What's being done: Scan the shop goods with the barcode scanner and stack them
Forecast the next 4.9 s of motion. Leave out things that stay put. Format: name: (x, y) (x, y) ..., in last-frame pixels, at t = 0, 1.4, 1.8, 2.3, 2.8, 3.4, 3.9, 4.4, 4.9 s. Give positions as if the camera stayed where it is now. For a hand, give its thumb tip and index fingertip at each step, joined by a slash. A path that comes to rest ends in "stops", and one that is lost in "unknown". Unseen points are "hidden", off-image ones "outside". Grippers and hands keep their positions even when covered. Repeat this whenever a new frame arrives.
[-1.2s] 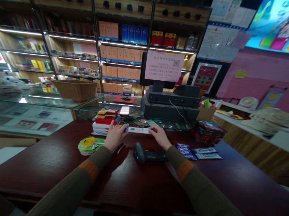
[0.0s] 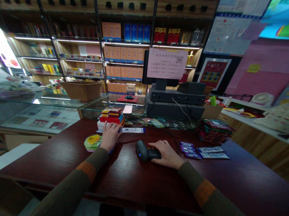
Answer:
black barcode scanner: (146, 152) (136, 148) (145, 154) (147, 154) stops
long blue-and-white packet: (132, 130) (130, 130) (129, 129) (131, 128) (137, 130) (139, 128) (138, 126) (143, 124) (133, 130)
left hand: (122, 131)/(123, 128) (120, 131)/(121, 127) (119, 131)/(120, 127) (120, 130)/(121, 126) (125, 131)/(127, 127) (127, 129)/(128, 124) (127, 126)/(126, 124) (128, 126)/(128, 129) (127, 125)/(128, 127)
right hand: (152, 161)/(148, 146) (145, 155)/(141, 146) (152, 161)/(147, 150) (152, 141)/(149, 137) (150, 130)/(150, 129) (153, 129)/(152, 130) (152, 126)/(150, 127) (147, 122)/(146, 123) (148, 124)/(145, 124)

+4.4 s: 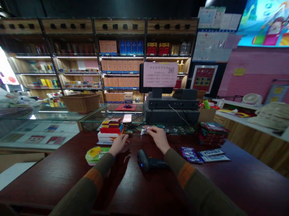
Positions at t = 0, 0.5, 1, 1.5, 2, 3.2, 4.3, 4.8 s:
long blue-and-white packet: (144, 132) (135, 139) (139, 144) (135, 138) (118, 136) (108, 144) (108, 143) (112, 145)
left hand: (129, 135)/(129, 138) (128, 134)/(129, 136) (136, 148)/(137, 141) (130, 149)/(132, 142) (108, 141)/(112, 136) (96, 149)/(100, 143) (98, 140)/(102, 137) (119, 139)/(122, 136)
right hand: (147, 130)/(146, 130) (148, 132)/(145, 132) (147, 129)/(144, 129) (146, 129)/(143, 127) (132, 135)/(129, 135) (116, 148)/(115, 151) (122, 144)/(117, 142) (136, 141)/(132, 138)

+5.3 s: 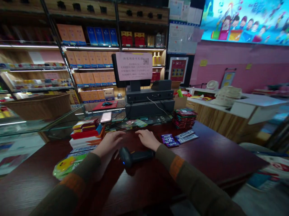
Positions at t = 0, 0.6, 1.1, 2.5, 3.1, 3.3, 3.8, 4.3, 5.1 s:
long blue-and-white packet: (185, 134) (185, 134) (185, 134) (185, 134) (186, 133) (186, 133) (182, 128) (167, 124) (146, 131)
left hand: (122, 138)/(126, 135) (126, 139)/(130, 136) (134, 136)/(137, 134) (179, 136)/(179, 134) (179, 137)/(180, 134) (179, 137)/(181, 132) (172, 130)/(173, 126) (157, 126)/(158, 125) (136, 131)/(137, 129)
right hand: (140, 135)/(135, 134) (152, 134)/(147, 133) (161, 134)/(156, 133) (196, 132)/(192, 130) (197, 131)/(192, 129) (197, 130)/(194, 127) (194, 129)/(192, 125) (181, 129)/(179, 120) (158, 132)/(155, 129)

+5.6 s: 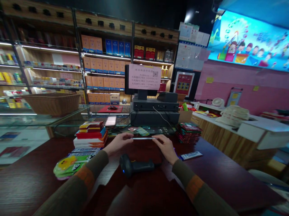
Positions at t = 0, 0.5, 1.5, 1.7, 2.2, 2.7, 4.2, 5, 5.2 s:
black barcode scanner: (135, 166) (135, 166) (135, 166) (135, 166) (135, 166) (131, 167) (128, 159) (124, 168) (124, 168)
long blue-and-white packet: (143, 139) (138, 138) (134, 140) (132, 140) (125, 142) (117, 143) stops
left hand: (133, 140)/(134, 137) (128, 142)/(130, 132) (122, 143)/(124, 137) (119, 144)/(121, 138) (112, 146)/(114, 140) (105, 147)/(107, 141) (107, 145)/(109, 139) (104, 145)/(106, 139) (103, 145)/(106, 139)
right hand: (154, 139)/(152, 138) (149, 137)/(148, 137) (147, 141)/(147, 138) (148, 141)/(147, 139) (137, 154)/(135, 149) (137, 178)/(133, 161) (135, 167)/(131, 155) (137, 153)/(135, 148) (135, 142)/(134, 138)

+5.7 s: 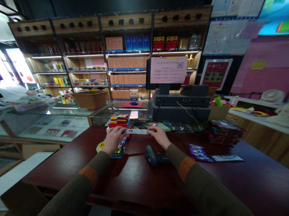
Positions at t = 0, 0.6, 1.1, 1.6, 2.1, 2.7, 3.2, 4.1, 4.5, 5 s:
long blue-and-white packet: (137, 131) (125, 131) (118, 131) (118, 134) (118, 138) stops
left hand: (125, 134)/(127, 129) (111, 133)/(114, 130) (103, 134)/(105, 134) (103, 137)/(106, 134) (105, 138)/(108, 136) (103, 139)/(107, 136) (101, 132)/(104, 132) (105, 128)/(109, 128) (119, 124)/(123, 125) (143, 124)/(146, 126)
right hand: (148, 132)/(147, 129) (137, 130)/(137, 130) (130, 132)/(128, 130) (130, 139)/(127, 132) (131, 143)/(126, 138) (131, 143)/(127, 138) (127, 138)/(126, 133) (128, 135)/(128, 132) (137, 128)/(137, 123) (164, 125)/(162, 122)

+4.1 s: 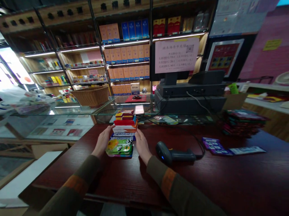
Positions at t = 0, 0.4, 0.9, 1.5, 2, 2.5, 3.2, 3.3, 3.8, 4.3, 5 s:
long blue-and-white packet: (247, 150) (247, 150) (247, 150) (247, 150) (247, 150) (248, 149) (251, 150) (254, 149) (229, 135) (198, 127) (173, 127)
left hand: (111, 126)/(115, 126) (126, 122)/(130, 122) (153, 119)/(155, 121) (196, 124)/(193, 127) (228, 137)/(223, 138) (243, 155)/(236, 143) (240, 151)/(242, 145) (240, 148)/(244, 143) (212, 133)/(217, 128) (183, 126)/(185, 124) (161, 129)/(163, 126)
right hand: (137, 132)/(135, 128) (146, 124)/(146, 118) (177, 119)/(173, 115) (222, 128)/(215, 125) (259, 140)/(249, 135) (270, 151)/(255, 139) (269, 153)/(256, 141) (272, 152)/(261, 140) (247, 141)/(239, 132) (213, 134)/(210, 130) (190, 129)/(189, 129)

